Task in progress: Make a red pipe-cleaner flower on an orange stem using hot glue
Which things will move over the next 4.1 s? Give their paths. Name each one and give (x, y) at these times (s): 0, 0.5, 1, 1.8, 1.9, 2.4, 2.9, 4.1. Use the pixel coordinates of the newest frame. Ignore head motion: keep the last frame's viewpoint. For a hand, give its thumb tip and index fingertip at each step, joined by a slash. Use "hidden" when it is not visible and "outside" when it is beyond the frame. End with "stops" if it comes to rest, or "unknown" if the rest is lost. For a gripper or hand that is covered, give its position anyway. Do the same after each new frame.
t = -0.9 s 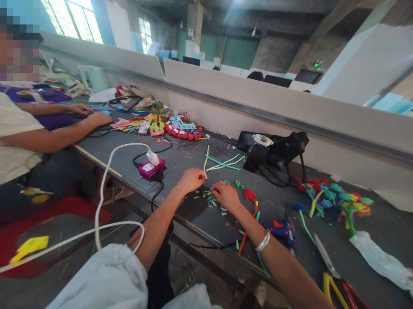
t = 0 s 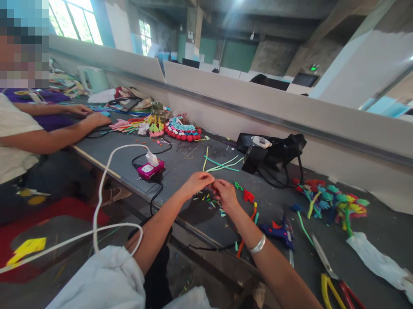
left hand: (213, 179)/(214, 182) (212, 182)/(217, 184) (209, 177)/(209, 179) (200, 171)/(198, 175) (198, 172)/(200, 172) (217, 183)/(218, 184) (223, 183)/(223, 183) (210, 178)/(206, 181)
right hand: (210, 182)/(210, 182) (215, 180)/(213, 180) (222, 180)/(220, 179) (229, 187)/(230, 188) (224, 192)/(222, 194) (219, 186)/(218, 188) (222, 184)/(221, 191) (233, 187)/(235, 186)

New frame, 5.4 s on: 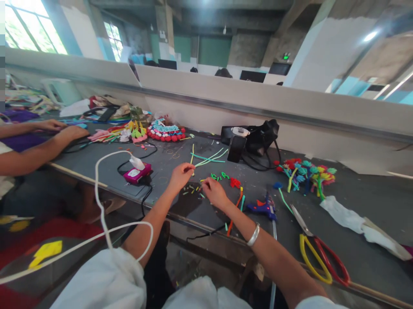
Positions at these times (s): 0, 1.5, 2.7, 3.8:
bunch of multicolored pipe-cleaner scraps: (194, 190) (194, 190) (206, 190) (199, 197)
left hand: (193, 171)/(196, 170) (224, 249)/(226, 223) (202, 191)/(206, 184) (200, 199)/(201, 192)
right hand: (199, 185)/(200, 182) (227, 243)/(218, 244) (219, 179)/(219, 178) (204, 173)/(202, 174)

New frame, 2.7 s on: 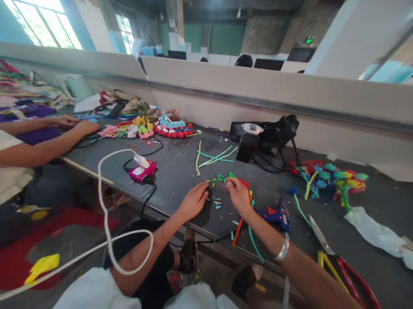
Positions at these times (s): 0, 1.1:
bunch of multicolored pipe-cleaner scraps: (211, 194) (204, 201)
left hand: (207, 194)/(211, 187) (205, 204)/(206, 196)
right hand: (226, 181)/(226, 180) (210, 175)/(208, 175)

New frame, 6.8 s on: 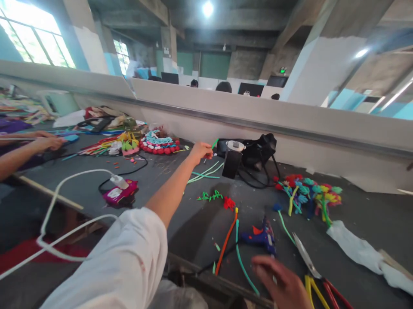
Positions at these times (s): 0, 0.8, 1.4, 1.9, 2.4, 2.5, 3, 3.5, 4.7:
scissors with yellow and red handles: (316, 275) (316, 275) (321, 281) (334, 294) outside outside (213, 294) (208, 281) (211, 272)
short green pipe cleaner: (214, 147) (225, 273) (201, 257) (200, 253) (209, 254) (206, 252) (206, 260) (202, 254) (204, 248)
left hand: (217, 149)/(215, 149) (218, 270)/(220, 269) (206, 257)/(204, 262) (204, 255)/(203, 253) (208, 259)/(206, 260) (205, 258)/(203, 261) (200, 265)/(203, 265) (195, 258)/(199, 256) (199, 251)/(202, 250)
right hand: (255, 271)/(252, 267) (235, 266)/(234, 276) (330, 304)/(336, 290) outside/(346, 302) outside outside/(222, 308) (205, 307)/(208, 293) (203, 286)/(205, 283) (200, 294)/(203, 272)

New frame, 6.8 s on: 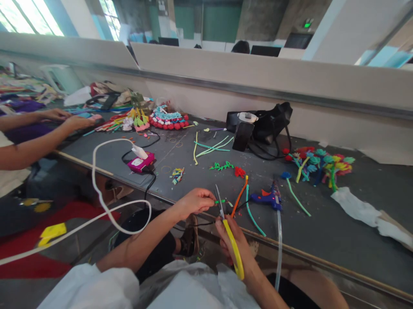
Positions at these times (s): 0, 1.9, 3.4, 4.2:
scissors with yellow and red handles: (224, 221) hidden (224, 221) (243, 217)

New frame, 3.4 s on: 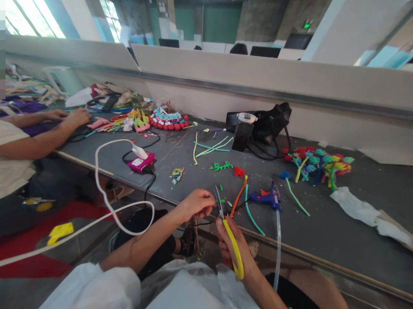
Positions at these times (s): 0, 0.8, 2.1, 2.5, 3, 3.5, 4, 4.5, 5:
scissors with yellow and red handles: (223, 221) (242, 216) (251, 239) (246, 219) (241, 216) (242, 219) (248, 224) (260, 220) (259, 220)
short green pipe cleaner: (217, 203) (219, 201) (211, 168) (226, 176) (229, 183) (232, 190) (237, 199) (239, 220) (237, 222)
left hand: (215, 204)/(215, 208) (219, 201)/(217, 204) (212, 167)/(210, 167) (225, 180)/(224, 186) (239, 197)/(238, 201) (241, 200)/(240, 204) (238, 203)/(236, 207) (236, 224)/(236, 225) (235, 226)/(236, 226)
right hand: (218, 220)/(218, 225) (229, 215)/(233, 209) (242, 241)/(243, 232) (237, 222)/(245, 211) (230, 221)/(239, 204) (233, 224)/(240, 208) (239, 222)/(242, 213) (243, 219)/(248, 207) (244, 218)/(249, 207)

